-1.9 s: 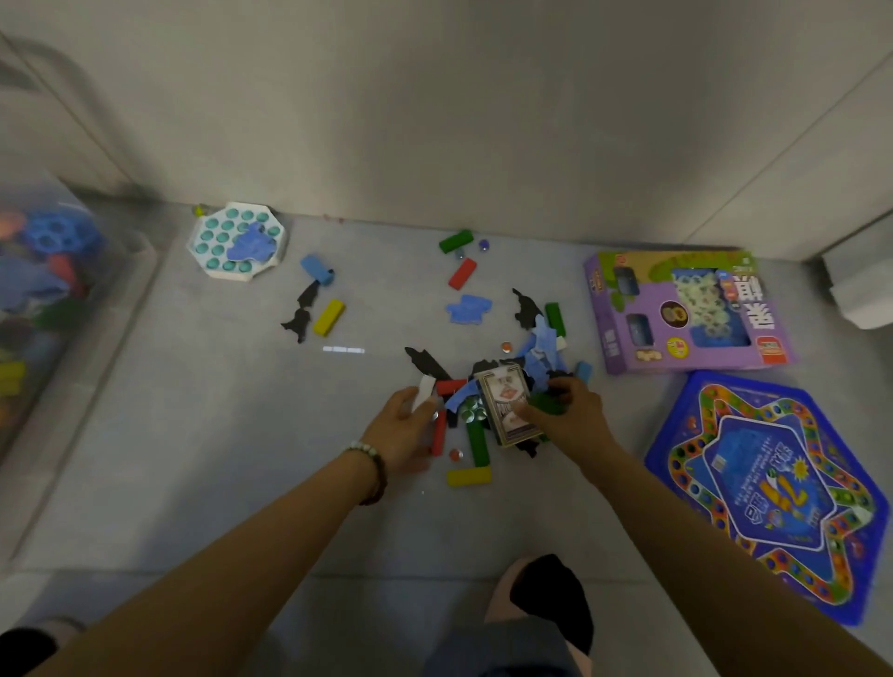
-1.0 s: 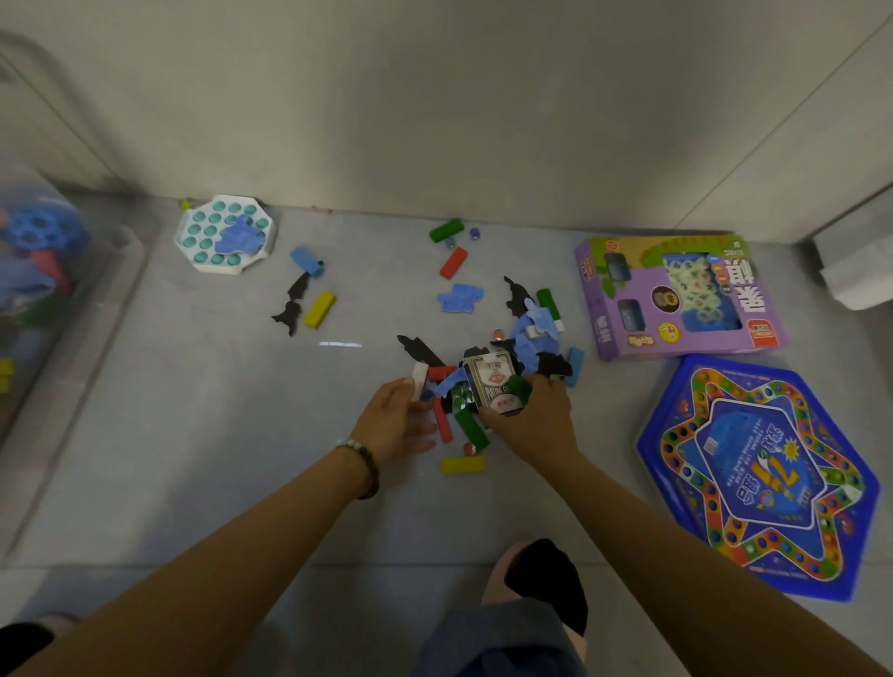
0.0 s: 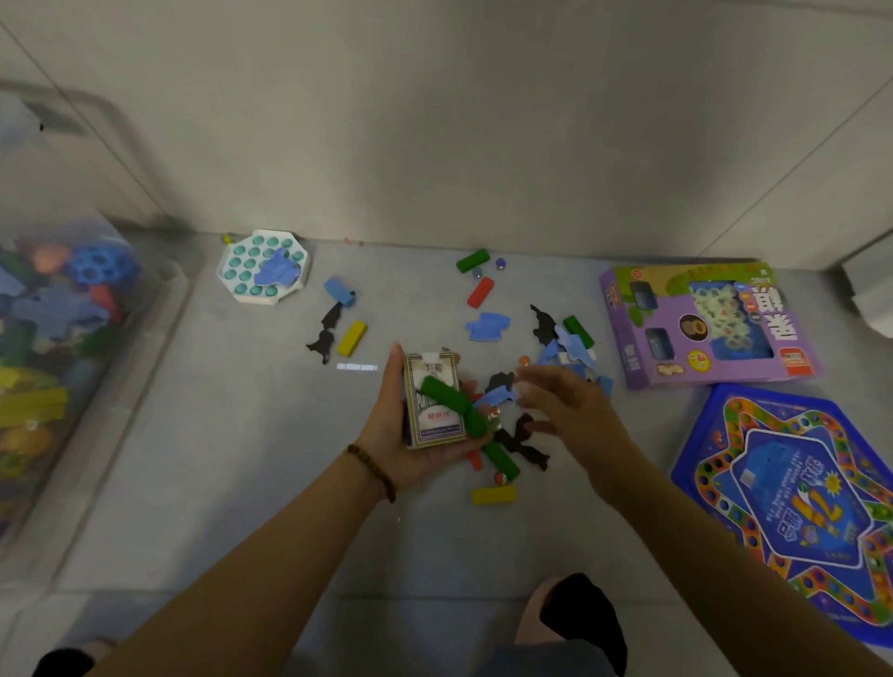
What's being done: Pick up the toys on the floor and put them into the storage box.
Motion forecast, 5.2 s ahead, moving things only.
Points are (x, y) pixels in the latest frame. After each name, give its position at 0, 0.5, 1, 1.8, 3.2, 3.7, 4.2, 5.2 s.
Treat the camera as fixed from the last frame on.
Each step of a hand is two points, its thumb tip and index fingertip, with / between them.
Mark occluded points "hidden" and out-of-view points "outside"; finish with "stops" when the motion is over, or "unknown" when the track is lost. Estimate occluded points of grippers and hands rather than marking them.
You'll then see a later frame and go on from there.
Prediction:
playing card box: (434, 399) (396, 408) (344, 413) (317, 412) outside hidden hidden hidden
pair of green blocks: (455, 403) (414, 411) (369, 419) (342, 418) hidden hidden hidden hidden
white block: (445, 407) (443, 408) (443, 408) (443, 408) (443, 408) (443, 408) (443, 408) (418, 431)
red block: (474, 458) (474, 458) (474, 458) (474, 458) (474, 458) (474, 458) (474, 458) (466, 435)
red block: (472, 402) (472, 402) (462, 401) (471, 376) hidden hidden hidden hidden
left hand: (399, 347)/(469, 367) (363, 356)/(431, 368) (357, 394)/(378, 376) (327, 393)/(350, 375) outside (236, 341)/(223, 311) (431, 438)/(416, 389) (398, 414)/(390, 412)
right hand: (520, 386)/(512, 372) (493, 410)/(518, 385) (449, 406)/(476, 368) (461, 383)/(470, 369) outside (384, 338)/(385, 317) (490, 418)/(491, 396) (471, 442)/(478, 434)

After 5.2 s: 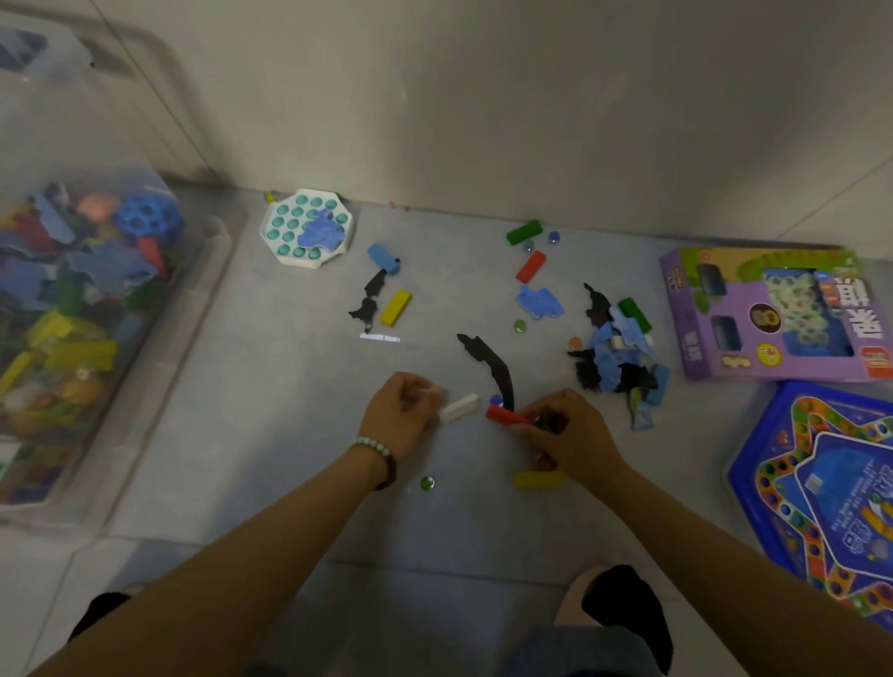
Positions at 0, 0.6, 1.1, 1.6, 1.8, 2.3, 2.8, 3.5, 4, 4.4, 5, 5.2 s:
white block: (459, 408) (468, 397) (453, 404) (454, 411) (463, 424) (458, 412) (453, 400) (409, 363) (365, 330) outside hidden hidden
red block: (508, 416) (529, 377) (455, 423) (468, 435) (471, 437) (465, 441) (442, 413) hidden hidden outside hidden hidden
yellow block: (539, 479) (539, 479) (532, 478) (534, 472) (533, 472) (490, 441) (477, 419) (435, 384) (398, 353) (104, 168) hidden hidden
green block: (543, 441) (543, 441) (543, 441) (543, 441) (543, 441) (543, 441) (546, 437) (435, 371) (394, 337) (77, 127) hidden hidden
long black flat piece: (491, 363) (491, 363) (491, 363) (491, 363) (491, 363) (491, 363) (491, 363) (491, 363) (487, 341) (109, 108) hidden hidden
left hand: (441, 389)/(431, 387) (471, 387)/(479, 377) (466, 406)/(476, 407) (465, 412)/(479, 422) (461, 406)/(485, 424) (479, 408)/(498, 423) (474, 408)/(479, 405) (433, 361)/(437, 369) (387, 323)/(393, 336) (29, 89)/(69, 107) outside (23, 9)/(51, 19)
right hand: (514, 423)/(521, 416) (540, 374)/(541, 381) (547, 472)/(547, 456) (545, 485)/(550, 464) (547, 481)/(546, 462) (523, 446)/(530, 430) (561, 453)/(566, 441) (506, 364)/(516, 359) (493, 351)/(506, 342) (116, 99)/(123, 92) outside (299, 150)/(313, 129)

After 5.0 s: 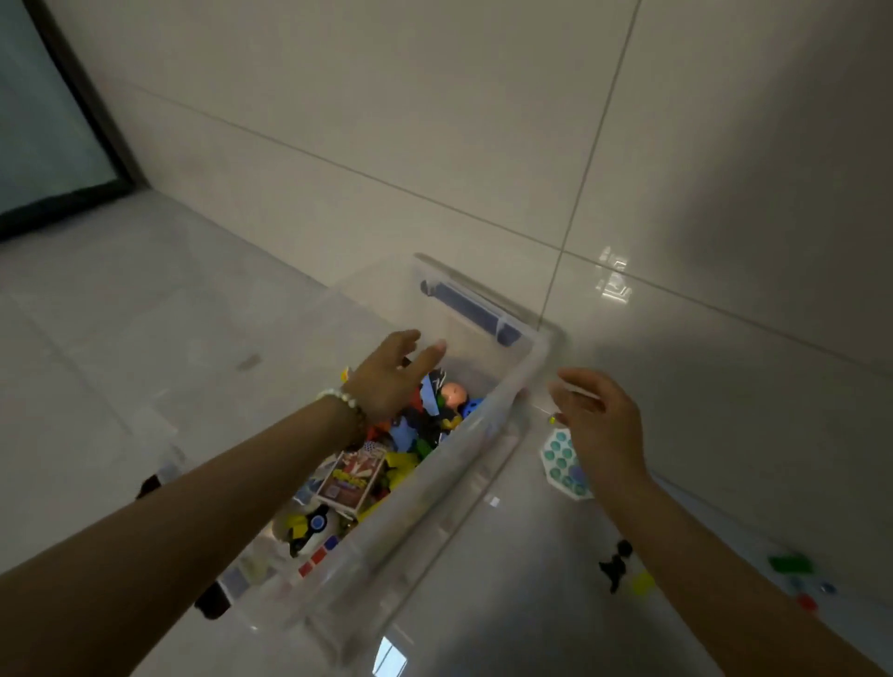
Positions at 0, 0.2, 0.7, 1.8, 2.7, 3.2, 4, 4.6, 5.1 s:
yellow block: (642, 584) (642, 584) (646, 583) (582, 542) (571, 523) (538, 518) (551, 495) (572, 461) (344, 327)
blue block: (642, 525) (642, 525) (642, 525) (643, 527) (564, 539) (522, 493) hidden hidden hidden
small black flat piece: (615, 565) (615, 565) (615, 565) (591, 525) (577, 516) (538, 499) (558, 489) (580, 455) (356, 319)
blue flat piece: (593, 474) (593, 474) (593, 474) (593, 474) (593, 474) (591, 480) (559, 513) (581, 481) (359, 352)
white and teal pop-it toy: (567, 462) (567, 462) (567, 462) (567, 462) (567, 462) (578, 465) (593, 508) (636, 479) (440, 355)
left hand: (441, 340)/(422, 327) (588, 378)/(580, 368) (611, 576)/(594, 547) (572, 511)/(601, 532) (566, 502)/(586, 516) (541, 487)/(547, 492) (566, 499)/(565, 499) (589, 466)/(590, 465) (365, 337)/(372, 335)
right hand: (552, 385)/(557, 374) (664, 464)/(675, 449) (639, 581)/(657, 562) (622, 547)/(642, 512) (605, 530)/(607, 517) (577, 491)/(602, 473) (629, 503)/(636, 498) (671, 489)/(684, 474) (460, 353)/(460, 339)

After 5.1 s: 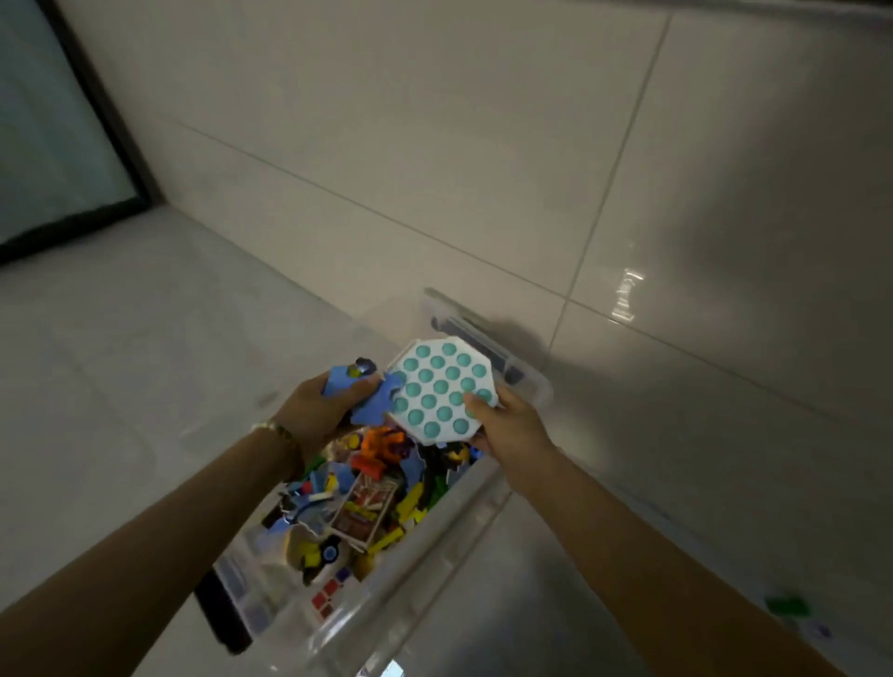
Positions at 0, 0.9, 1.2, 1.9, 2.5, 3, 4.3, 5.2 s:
white and teal pop-it toy: (442, 389) (416, 434) stops
yellow marble: (555, 450) (555, 450) (555, 450) (584, 479) (650, 617) outside outside hidden
left hand: (373, 381)/(379, 378) (591, 460)/(569, 445) (562, 453)/(539, 434) (587, 477)/(578, 474) outside outside outside outside
right hand: (463, 397)/(463, 381) (648, 523)/(654, 503) (632, 546)/(642, 514) (636, 571)/(642, 531) outside outside outside outside

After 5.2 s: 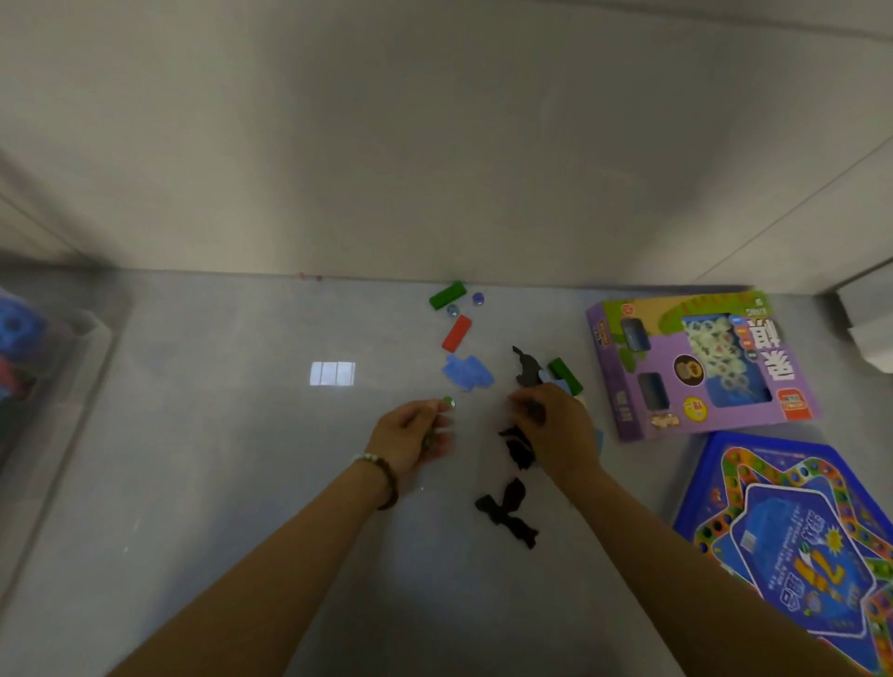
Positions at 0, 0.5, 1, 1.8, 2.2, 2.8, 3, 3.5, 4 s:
green marble: (448, 403) (426, 383) (403, 361) (390, 345) hidden hidden hidden hidden hidden
purple marble: (477, 299) (477, 299) (478, 298) (479, 296) (410, 313) outside hidden hidden hidden
left hand: (434, 404)/(453, 409) (375, 372)/(401, 389) (399, 329)/(411, 355) (387, 313)/(398, 338) (311, 234)/(324, 274) outside outside outside (500, 454)/(480, 418)
right hand: (517, 410)/(516, 395) (446, 405)/(448, 392) (455, 308)/(465, 302) (473, 297)/(478, 294) (402, 287)/(388, 286) outside outside (221, 221)/(257, 206) (588, 455)/(599, 432)

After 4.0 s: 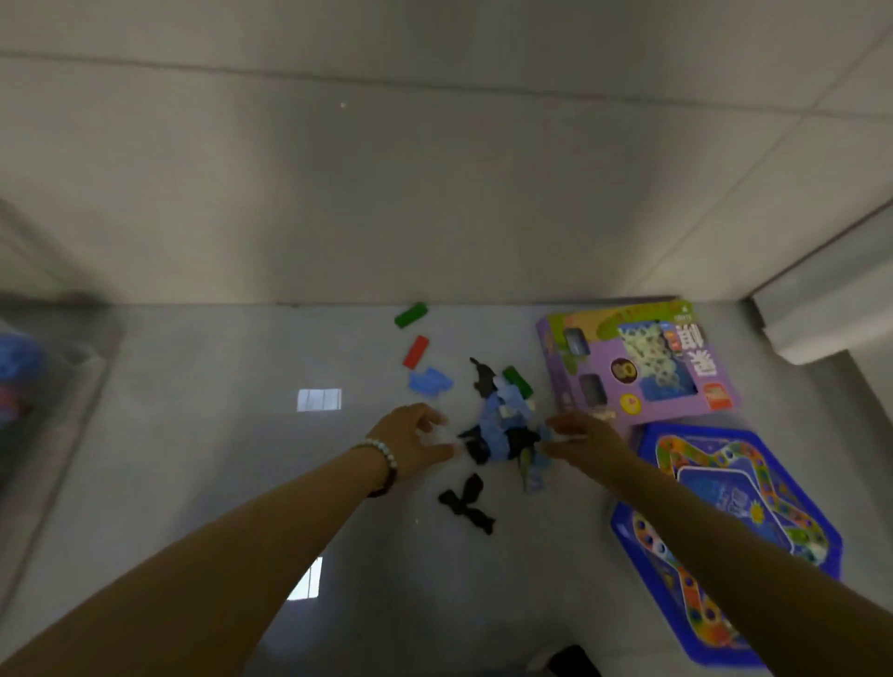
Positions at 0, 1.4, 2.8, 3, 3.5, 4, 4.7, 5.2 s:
bunch of blue and black flat pieces: (504, 430) (482, 410) outside outside hidden hidden hidden hidden
crossed black flat pieces: (467, 504) (446, 426) hidden hidden hidden hidden hidden hidden
left hand: (456, 452)/(441, 422) (457, 412)/(451, 436) outside outside outside (375, 358)/(351, 325) (429, 359)/(425, 358) (433, 361)/(439, 367)
right hand: (536, 450)/(547, 430) (484, 428)/(512, 412) outside outside outside (497, 383)/(516, 340) (484, 390)/(500, 363) (497, 401)/(513, 373)

